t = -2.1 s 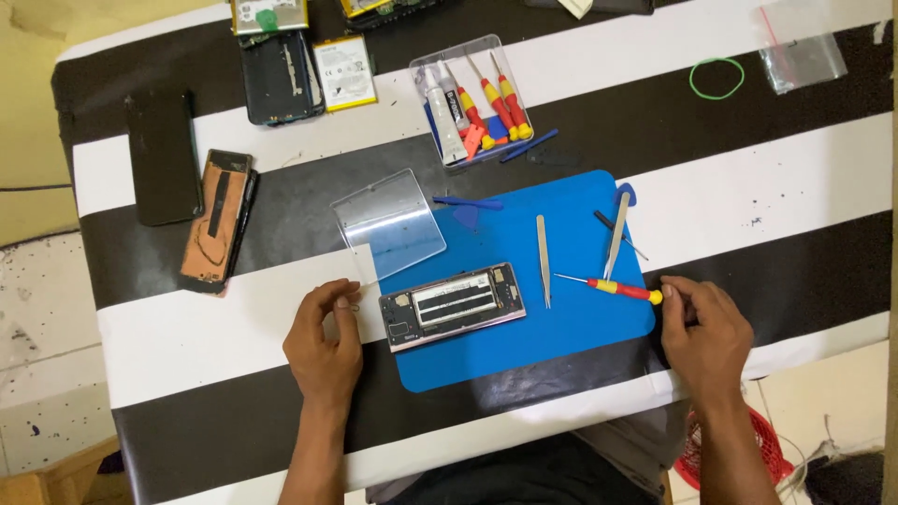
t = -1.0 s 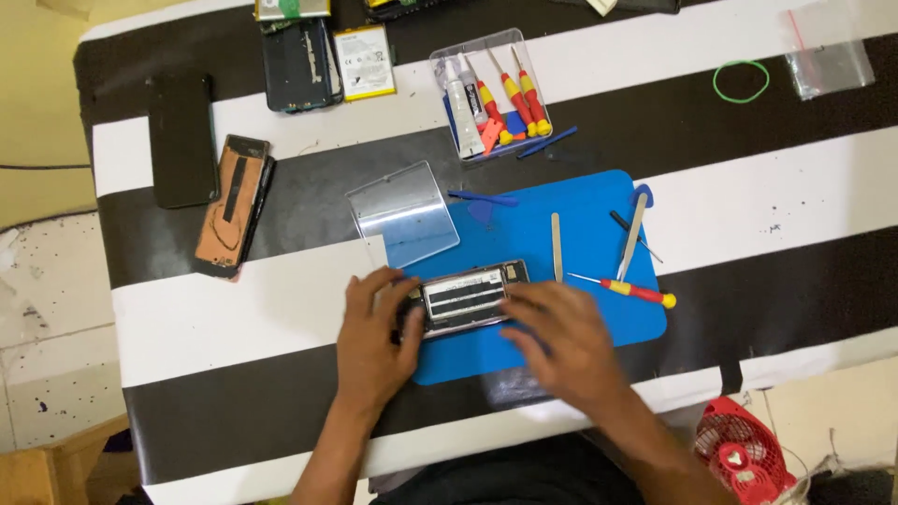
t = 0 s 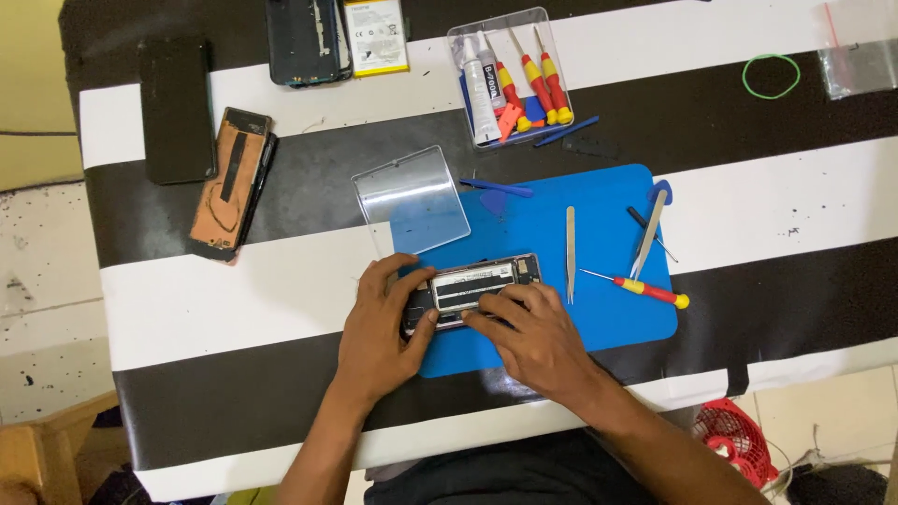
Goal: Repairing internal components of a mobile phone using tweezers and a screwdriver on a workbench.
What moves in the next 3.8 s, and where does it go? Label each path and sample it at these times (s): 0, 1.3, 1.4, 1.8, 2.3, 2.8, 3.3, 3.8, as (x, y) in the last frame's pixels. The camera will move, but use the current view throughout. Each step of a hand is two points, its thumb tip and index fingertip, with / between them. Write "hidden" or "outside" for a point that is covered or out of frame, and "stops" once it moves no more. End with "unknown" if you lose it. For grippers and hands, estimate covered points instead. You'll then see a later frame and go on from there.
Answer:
left hand: (430, 313)/(431, 273) (459, 313)/(436, 252) (460, 313)/(438, 251) (456, 311)/(439, 255) (460, 311)/(442, 261) (457, 312)/(424, 250) (459, 311)/(435, 248) (477, 362)/(474, 322)
right hand: (487, 327)/(467, 320) (508, 325)/(484, 316) (505, 327)/(481, 318) (493, 336)/(474, 324) (553, 356)/(539, 336) (581, 350)/(572, 331) (497, 337)/(484, 321) (517, 343)/(490, 314)

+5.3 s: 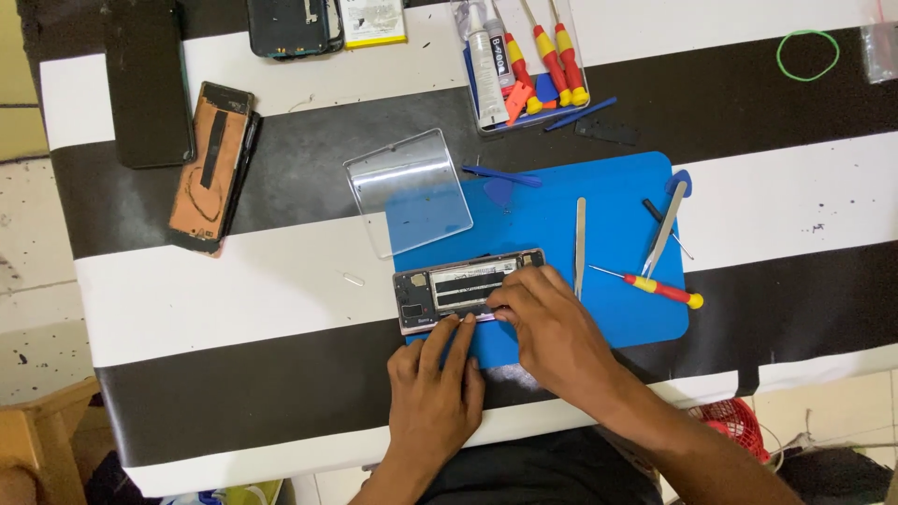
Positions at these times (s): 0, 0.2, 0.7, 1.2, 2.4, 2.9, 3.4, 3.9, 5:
left hand: (473, 359)/(471, 321) (474, 360)/(471, 320) (479, 338)/(476, 312) (449, 318)/(474, 310) (455, 310)/(464, 307) (458, 312)/(460, 310) (435, 317)/(459, 307) (432, 325)/(435, 317) (454, 310)/(460, 305)
right hand: (499, 311)/(488, 301) (503, 309)/(492, 302) (506, 324)/(503, 306) (519, 326)/(493, 298) (491, 321)/(480, 304) (486, 326)/(476, 302) (494, 330)/(469, 300) (452, 324)/(445, 312) (497, 318)/(491, 297)

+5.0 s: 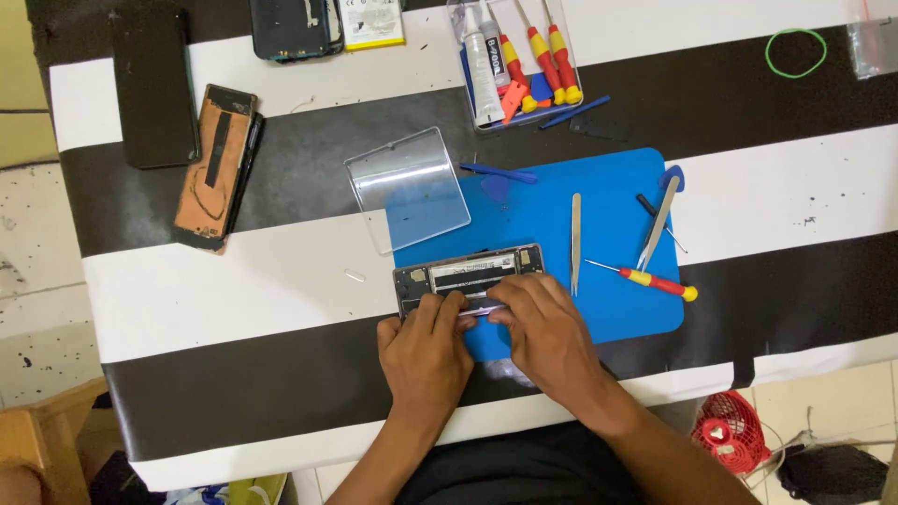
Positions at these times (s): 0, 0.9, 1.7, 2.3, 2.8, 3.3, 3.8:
left hand: (455, 305)/(461, 299) (477, 297)/(486, 295) (496, 297)/(500, 292) (509, 309)/(516, 277) (504, 320)/(520, 267) (419, 336)/(429, 310) (432, 339)/(442, 314)
right hand: (497, 312)/(490, 291) (524, 310)/(512, 288) (523, 310)/(519, 283) (533, 309)/(534, 262) (529, 311)/(524, 260) (512, 326)/(502, 305) (488, 322)/(468, 307)

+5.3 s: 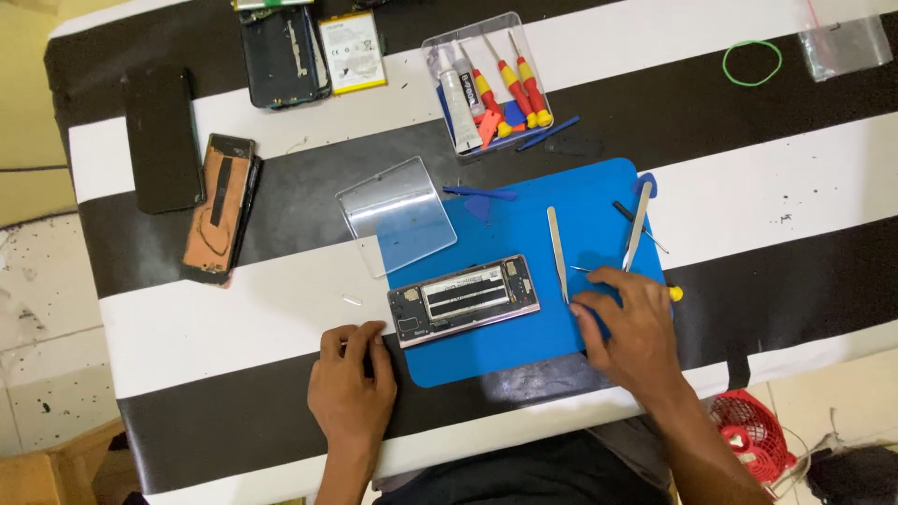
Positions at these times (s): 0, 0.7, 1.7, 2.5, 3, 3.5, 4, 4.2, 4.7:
straight metal tweezers: (557, 254) (557, 254) (557, 254) (557, 254) (557, 254) (557, 254) (553, 241) (564, 235) (524, 238)
red and yellow screwdriver: (637, 282) (637, 282) (637, 282) (637, 282) (637, 282) (637, 282) (651, 317) (646, 313) (625, 296)
left hand: (375, 340)/(382, 324) (367, 338)/(369, 310) (370, 339)/(378, 320) (371, 340)/(378, 321) (373, 341)/(378, 321) (373, 341)/(378, 319) (373, 351)/(376, 329) (446, 347)/(440, 313) (482, 332)/(460, 285)
right hand: (576, 311)/(575, 298) (572, 314)/(573, 297) (571, 312)/(574, 295) (572, 311)/(572, 296) (569, 311)/(572, 293) (572, 311)/(572, 296) (542, 259)/(563, 245) (561, 250)/(571, 238) (516, 240)/(527, 237)

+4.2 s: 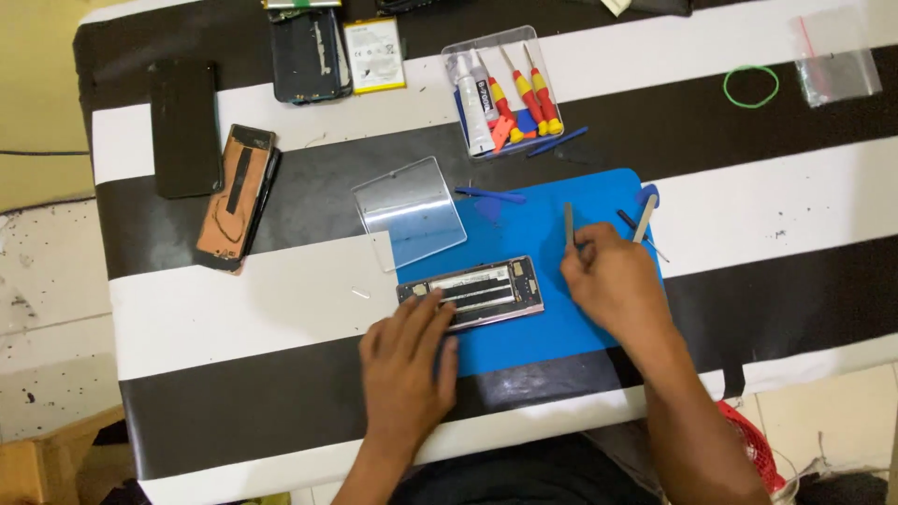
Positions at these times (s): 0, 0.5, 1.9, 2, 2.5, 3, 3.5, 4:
straight metal tweezers: (571, 238) (534, 236) (612, 297) (612, 300) (611, 315) (769, 275) (724, 243) (702, 279)
red and yellow screwdriver: (648, 313) (631, 292) stops
left hand: (453, 340)/(450, 306) (488, 328)/(469, 281) (537, 315)/(549, 330) (533, 319)/(543, 338) (516, 338)/(517, 347) (93, 482)/(130, 478) (263, 315)/(271, 304) (362, 311)/(367, 304)
right hand: (568, 252)/(577, 241) (527, 238)/(537, 235) (599, 310)/(612, 289) (599, 312)/(613, 294) (592, 324)/(611, 307) (767, 278)/(788, 267) (710, 252)/(741, 234) (696, 276)/(716, 276)

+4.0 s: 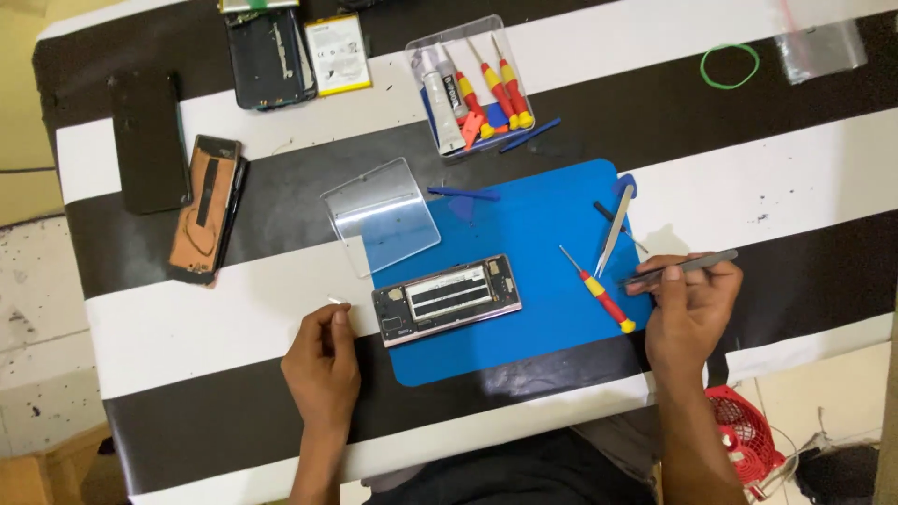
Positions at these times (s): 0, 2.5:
straight metal tweezers: (679, 269) (640, 291)
right hand: (674, 266)/(695, 265) (845, 334)/(828, 327)

